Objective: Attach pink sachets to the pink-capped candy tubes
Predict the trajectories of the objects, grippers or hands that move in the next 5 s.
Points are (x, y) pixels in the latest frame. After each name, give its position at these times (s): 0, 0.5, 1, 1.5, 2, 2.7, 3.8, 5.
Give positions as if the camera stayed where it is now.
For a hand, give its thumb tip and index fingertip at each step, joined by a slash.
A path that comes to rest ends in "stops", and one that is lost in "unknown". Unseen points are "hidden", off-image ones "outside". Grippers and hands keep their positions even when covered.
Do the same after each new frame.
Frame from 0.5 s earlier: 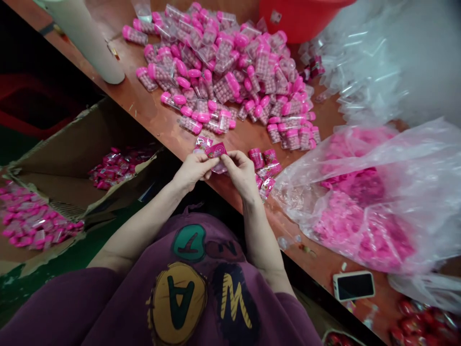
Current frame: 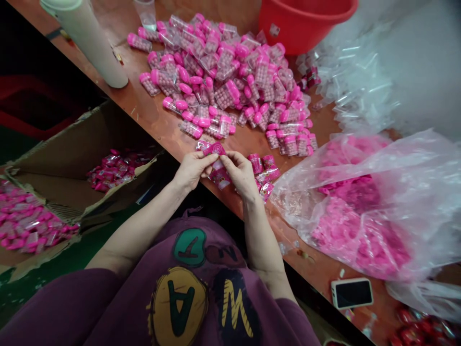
pink printed sachet: (214, 150) (203, 142) (209, 151) (215, 159) (215, 164) (221, 168) (243, 153) (243, 153)
pink-capped candy tube: hidden (223, 121) (229, 168) (230, 184) (232, 190) (228, 190) hidden hidden
pink printed sachet: hidden hidden hidden hidden hidden hidden (216, 176) (210, 164)
left hand: (219, 153)/(213, 160) (209, 141)/(201, 151) (211, 145)/(206, 155) (223, 158)/(217, 171) (224, 165)/(218, 179) (235, 179)/(222, 194) (208, 176)/(203, 189) (217, 160)/(210, 169)
right hand: (223, 153)/(221, 153) (216, 123)/(228, 120) (231, 166)/(227, 166) (231, 185)/(229, 178) (232, 191)/(231, 181) (228, 192)/(232, 176) (211, 187)/(218, 176) (233, 129)/(226, 120)

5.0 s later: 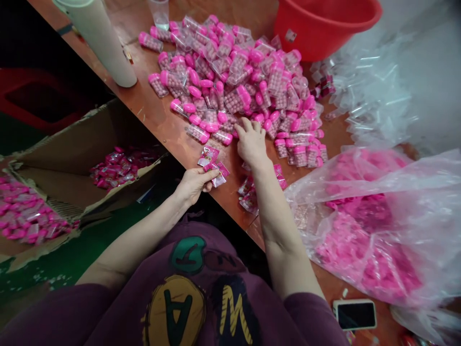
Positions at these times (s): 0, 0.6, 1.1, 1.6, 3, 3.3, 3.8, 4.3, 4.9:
pink printed sachet: (215, 171) (220, 177) (220, 179) (226, 189) (234, 191) (242, 194) hidden hidden hidden
pink-capped candy tube: hidden (244, 184) (239, 204) (234, 203) (234, 196) (243, 198) hidden hidden hidden
pink printed sachet: hidden hidden hidden hidden (217, 177) (217, 177) (219, 173) (214, 181) (212, 188)
pink-capped candy tube: hidden hidden hidden hidden hidden hidden hidden (227, 122) (234, 189)
left hand: (223, 168)/(215, 177) (228, 172)/(221, 181) (227, 177)/(220, 188) (237, 187)/(225, 204) (243, 200)/(231, 210) (252, 198)/(241, 210) (207, 191)/(220, 180) (211, 185)/(201, 193) (209, 186)/(210, 197)
right hand: (241, 135)/(234, 126) (227, 183)/(236, 181) (240, 201)/(240, 198) (237, 202)/(236, 190) (236, 207)/(238, 192) (241, 206)/(248, 190) (233, 143)/(226, 133) (221, 131)/(228, 131) (227, 191)/(231, 181)

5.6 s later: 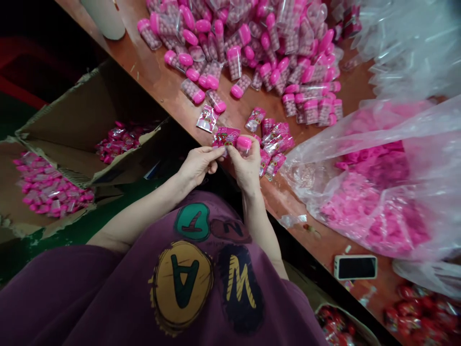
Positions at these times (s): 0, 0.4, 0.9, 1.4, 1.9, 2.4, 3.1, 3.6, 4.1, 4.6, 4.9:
pink printed sachet: (227, 137) (225, 139) (210, 139) (218, 137) (225, 137) (222, 138) (215, 130) (224, 136) (229, 140) (233, 144) hidden
pink-capped candy tube: (244, 144) (251, 136) (221, 145) (237, 139) (244, 141) (246, 140) (242, 148) (232, 154) (233, 153) (233, 150) hidden
left hand: (226, 146)/(222, 154) (222, 142)/(215, 150) (201, 136)/(202, 148) (217, 139)/(215, 147) (224, 142)/(222, 149) (230, 139)/(220, 149) (220, 127)/(214, 141) (227, 131)/(222, 150) (239, 146)/(229, 157) (243, 153)/(232, 164) (238, 161)/(236, 172)
right hand: (228, 145)/(239, 140) (240, 138)/(243, 129) (221, 150)/(220, 137) (220, 137)/(229, 131) (225, 143)/(232, 132) (229, 139)/(238, 134) (240, 147)/(240, 149) (230, 150)/(236, 143) (225, 158)/(235, 140) (238, 153)/(235, 139) (262, 145)/(286, 129)

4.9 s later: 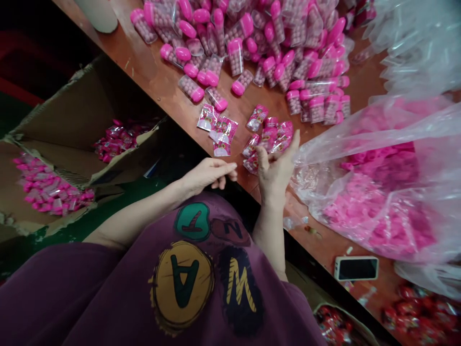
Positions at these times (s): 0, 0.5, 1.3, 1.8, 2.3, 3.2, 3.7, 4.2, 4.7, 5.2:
pink printed sachet: (225, 130) (226, 127) (233, 123) (226, 123) (219, 126) (200, 111) (225, 141) (225, 142) (223, 142) (227, 139)
pink-capped candy tube: hidden hidden hidden hidden hidden (253, 95) (255, 146) (239, 159) (232, 161) (231, 157)
left hand: (238, 164)/(236, 175) (218, 144)/(211, 156) (223, 129)/(222, 113) (218, 126)/(210, 135) (224, 132)/(214, 143) (207, 107)/(199, 121) (229, 141)/(221, 149) (224, 133)/(220, 142) (227, 128)/(220, 147) (236, 141)/(224, 160)
right hand: (263, 147)/(289, 130) (233, 119)/(233, 122) (247, 119)/(243, 124) (229, 126)/(235, 118) (221, 130)/(223, 135) (229, 93)/(227, 89) (239, 146)/(247, 143) (231, 163)/(238, 154) (232, 162)/(230, 159) (224, 163)/(234, 149)

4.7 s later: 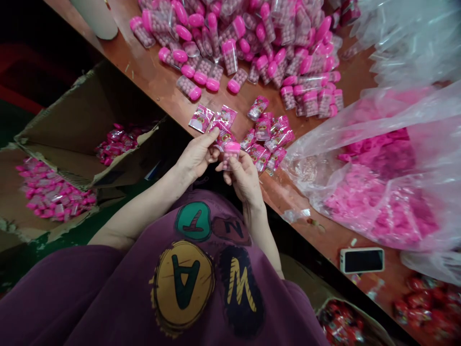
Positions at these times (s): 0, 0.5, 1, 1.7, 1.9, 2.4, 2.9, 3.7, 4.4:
pink printed sachet: (222, 136) (226, 133) (220, 131) (223, 139) (225, 144) (296, 126) (288, 112) stops
pink-capped candy tube: (231, 154) (230, 151) (227, 148) (225, 146) (226, 148) (296, 126) (288, 112) stops
pink printed sachet: hidden hidden hidden hidden hidden (220, 138) (215, 145) (225, 132) (219, 125)
left hand: (225, 122)/(218, 141) (234, 134)/(223, 153) (236, 134)/(227, 150) (237, 144)/(228, 156) (234, 148)/(226, 162) (253, 158)/(253, 164) (215, 153)/(215, 158) (221, 144)/(216, 151) (214, 140)/(211, 147)
right hand: (231, 154)/(229, 153) (224, 156)/(233, 143) (223, 156)/(229, 142) (224, 154)/(231, 142) (230, 155)/(231, 141) (275, 141)/(288, 129) (230, 146)/(229, 141) (231, 135)/(230, 149) (225, 126)/(226, 141)

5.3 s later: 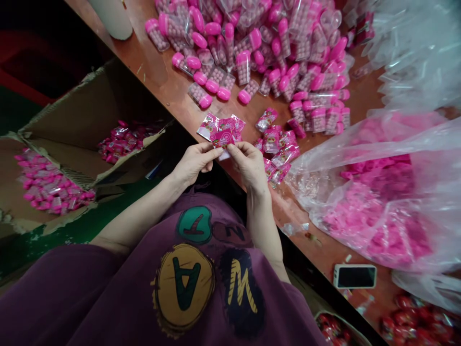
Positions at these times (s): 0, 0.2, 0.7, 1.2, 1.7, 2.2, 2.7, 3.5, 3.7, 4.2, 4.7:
pink printed sachet: (222, 141) (228, 136) (242, 127) (231, 121) (224, 124) (226, 130) (228, 134) (238, 135) (237, 135) (231, 139) (234, 144)
pink-capped candy tube: hidden hidden hidden hidden (242, 139) (237, 149) (232, 156) (237, 154) (235, 154) (233, 155) (236, 159)
left hand: (225, 148)/(221, 154) (232, 141)/(221, 154) (246, 130)/(235, 140) (235, 121)/(226, 131) (224, 120)/(220, 132) (226, 127)/(220, 144) (239, 134)/(227, 156) (241, 141)/(231, 155) (239, 139)/(229, 151) (239, 141)/(233, 154) (238, 146)/(231, 161)
right hand: (228, 140)/(231, 148) (235, 139)/(233, 149) (270, 121)/(263, 136) unknown

